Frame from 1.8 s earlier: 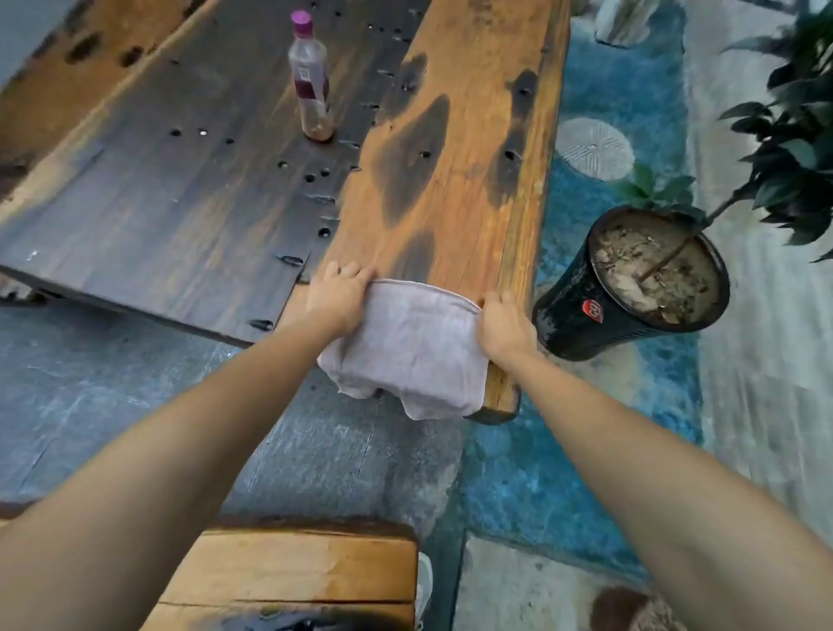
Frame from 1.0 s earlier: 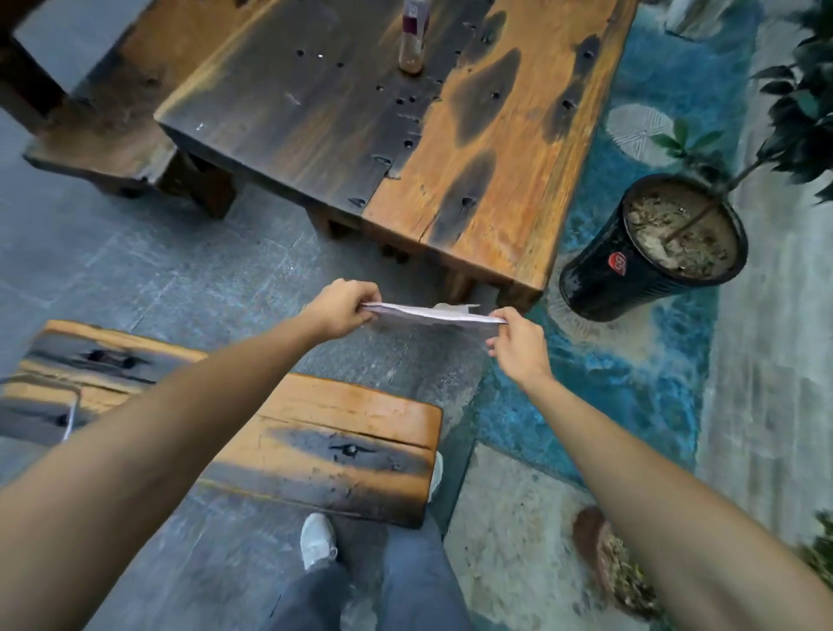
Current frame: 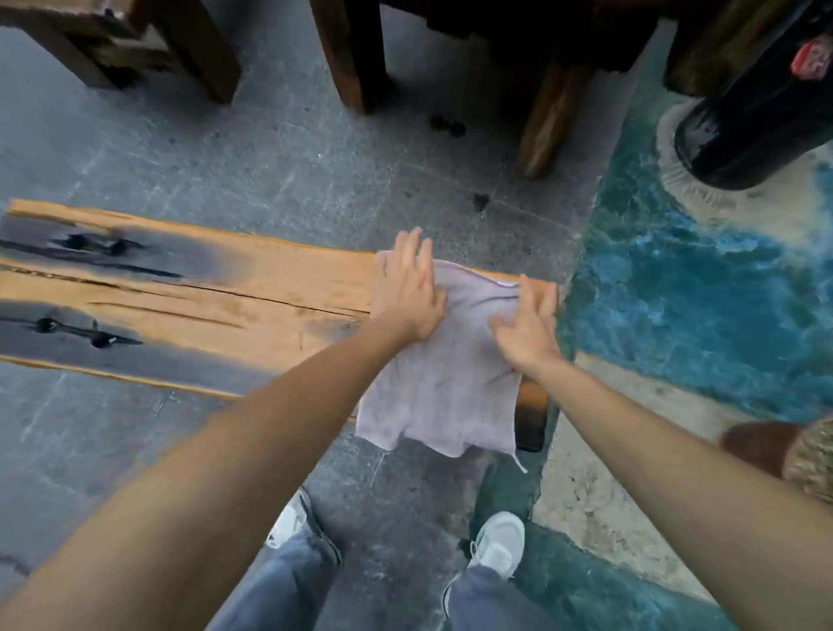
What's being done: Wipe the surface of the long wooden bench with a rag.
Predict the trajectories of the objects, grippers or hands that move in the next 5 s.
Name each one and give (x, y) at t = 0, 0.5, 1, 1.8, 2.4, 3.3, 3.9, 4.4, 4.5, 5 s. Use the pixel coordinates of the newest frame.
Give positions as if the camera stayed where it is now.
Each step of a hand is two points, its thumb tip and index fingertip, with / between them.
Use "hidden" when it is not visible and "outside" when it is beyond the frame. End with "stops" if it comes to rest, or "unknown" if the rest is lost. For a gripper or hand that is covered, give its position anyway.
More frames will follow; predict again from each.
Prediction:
light grey-lilac rag: (446, 358) (465, 379) (478, 326) (422, 368) (412, 313) (343, 305) (297, 352) (270, 293) (269, 291) (241, 330)
left hand: (437, 287)/(420, 241) (461, 399)/(450, 361) (480, 282)/(475, 253) (406, 371)/(407, 328) (407, 266)/(410, 243) (330, 279)/(326, 243) (273, 359)/(263, 324) (247, 265)/(239, 231) (244, 250)/(243, 225) (212, 335)/(208, 302)
right hand: (497, 318)/(522, 280) (482, 397)/(506, 366) (499, 280)/(513, 259) (437, 372)/(467, 345) (429, 268)/(442, 249) (349, 270)/(359, 243) (308, 351)/(327, 317) (271, 260)/(282, 234) (269, 246)/(283, 242) (242, 323)/(256, 288)

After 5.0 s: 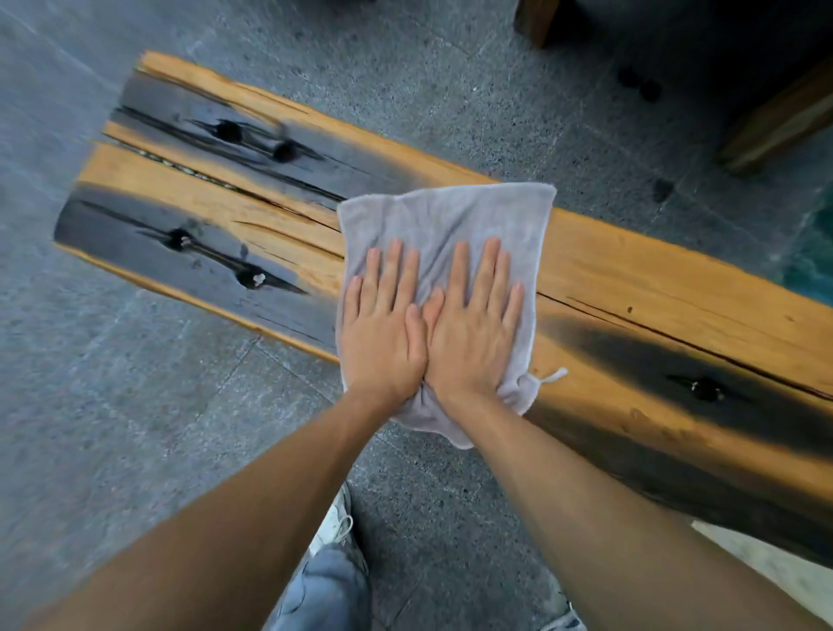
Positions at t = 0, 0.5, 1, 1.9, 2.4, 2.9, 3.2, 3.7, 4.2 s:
light grey-lilac rag: (442, 304) (352, 247) (334, 192) (275, 209) (261, 159) (186, 229) (174, 186) (172, 144) (171, 205)
left hand: (409, 304)/(404, 254) (341, 211)/(328, 154) (303, 125)/(300, 97) (252, 165)/(231, 116) (234, 81)/(232, 82) (162, 235)/(138, 185) (133, 138)/(117, 93) (117, 90)/(117, 74) (151, 228)/(123, 188)
right hand: (446, 295)/(471, 249) (353, 219)/(369, 167) (336, 130)/(362, 124) (268, 171)/(282, 122) (266, 82)/(302, 100) (195, 243)/(220, 197) (157, 146)/(180, 97) (147, 80)/(173, 50) (175, 222)/(172, 172)

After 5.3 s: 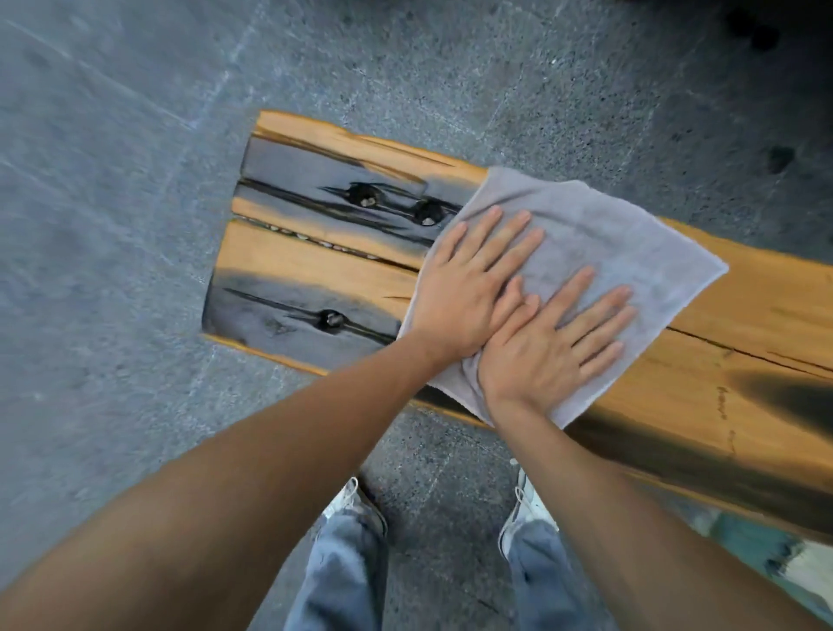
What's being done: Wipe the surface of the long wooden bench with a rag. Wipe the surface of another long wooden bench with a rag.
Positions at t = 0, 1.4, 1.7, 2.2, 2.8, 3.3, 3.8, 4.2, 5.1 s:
light grey-lilac rag: (547, 289) (318, 254) (314, 234) (321, 195) (267, 90) outside outside outside outside
left hand: (516, 279)/(525, 231) (297, 229)/(287, 170) (292, 186)/(284, 126) (302, 101)/(294, 123) outside outside outside outside outside
right hand: (543, 302)/(596, 283) (317, 235)/(339, 186) (311, 201)/(330, 154) (317, 110)/(348, 139) (326, 48)/(340, 45) outside outside outside outside

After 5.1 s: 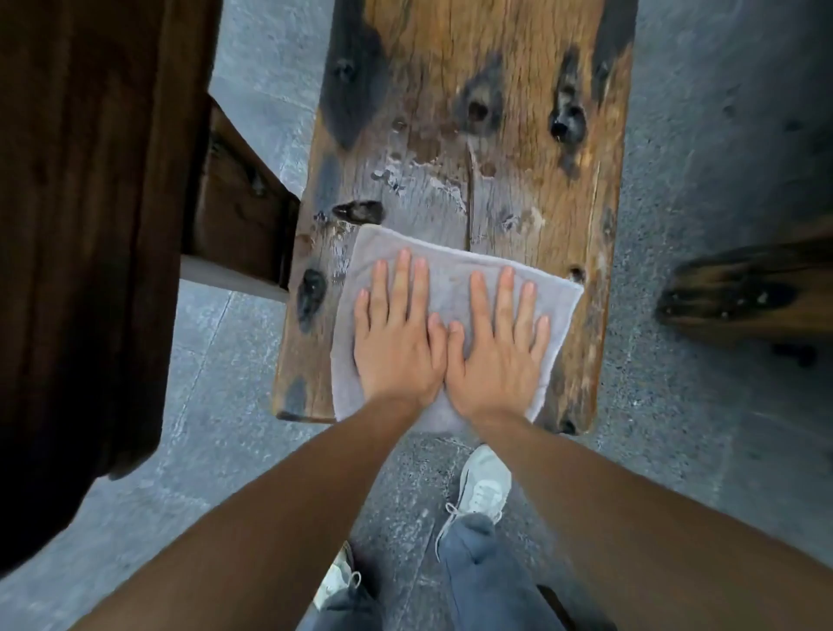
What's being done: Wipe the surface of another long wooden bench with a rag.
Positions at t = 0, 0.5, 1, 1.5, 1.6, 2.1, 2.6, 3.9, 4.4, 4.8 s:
light grey-lilac rag: (450, 330) (470, 165) (393, 308) (386, 304) (396, 249) (410, 185) (493, 355) (483, 265) (444, 72) outside
left hand: (429, 316)/(410, 265) (464, 101)/(451, 46) (366, 278)/(328, 237) (361, 244)/(318, 203) (372, 189)/(326, 146) (385, 154)/(351, 105) (494, 346)/(472, 292) (450, 236)/(438, 186) (432, 16)/outside outside
right hand: (461, 326)/(485, 280) (487, 107)/(492, 62) (403, 286)/(418, 234) (382, 245)/(382, 196) (393, 192)/(387, 144) (414, 158)/(422, 110) (524, 364)/(536, 314) (481, 254)/(471, 207) (457, 50)/outside outside

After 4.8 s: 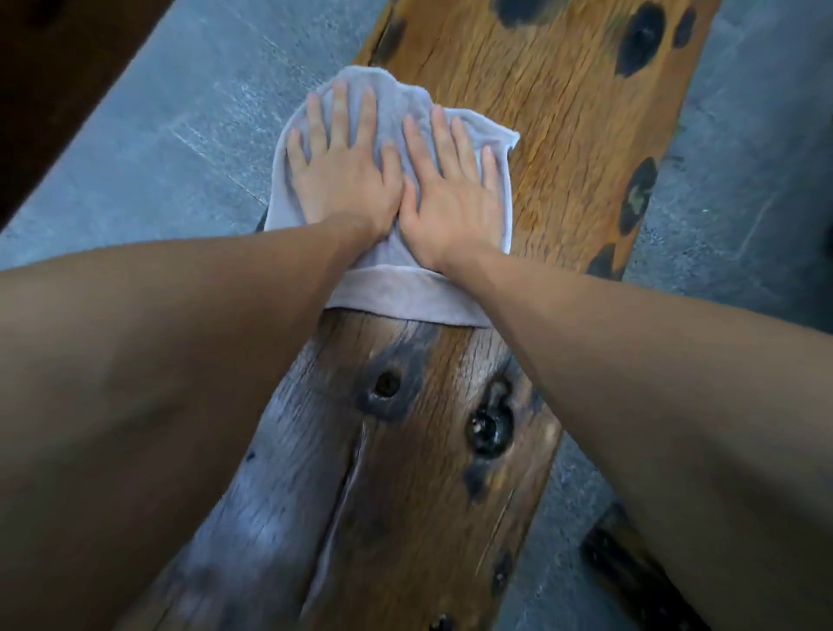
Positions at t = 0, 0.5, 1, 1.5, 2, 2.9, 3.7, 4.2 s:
light grey-lilac rag: (393, 204) (413, 398) (449, 298) (490, 177) (505, 324) (577, 125) (451, 256) (462, 32)
left hand: (380, 143)/(360, 87) (405, 370)/(400, 305) (461, 257)/(442, 186) (502, 135)/(484, 81) (519, 285)/(509, 225) (587, 77)/(572, 30) (437, 232)/(406, 176) outside
right hand: (409, 174)/(418, 120) (435, 390)/(468, 342) (473, 278)/(489, 225) (515, 152)/(534, 110) (549, 306)/(577, 266) (608, 98)/(635, 58) (463, 220)/(455, 160) outside

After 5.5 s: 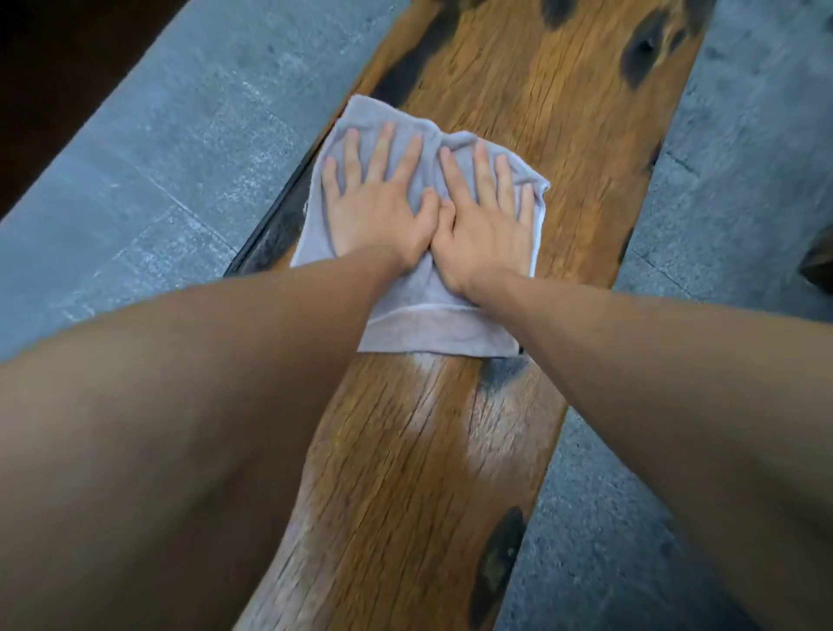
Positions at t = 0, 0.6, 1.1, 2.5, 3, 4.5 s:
light grey-lilac rag: (419, 237) (449, 415) (451, 320) (375, 355) (399, 150) (525, 188)
left hand: (429, 194)/(412, 137) (428, 380)/(410, 321) (454, 266)/(439, 217) (362, 313)/(292, 273) (365, 85)/(351, 101) (549, 140)/(528, 93)
right hand: (452, 199)/(455, 151) (470, 395)/(485, 345) (482, 277)/(492, 222) (386, 293)/(368, 242) (396, 74)/(390, 38) (553, 155)/(576, 110)

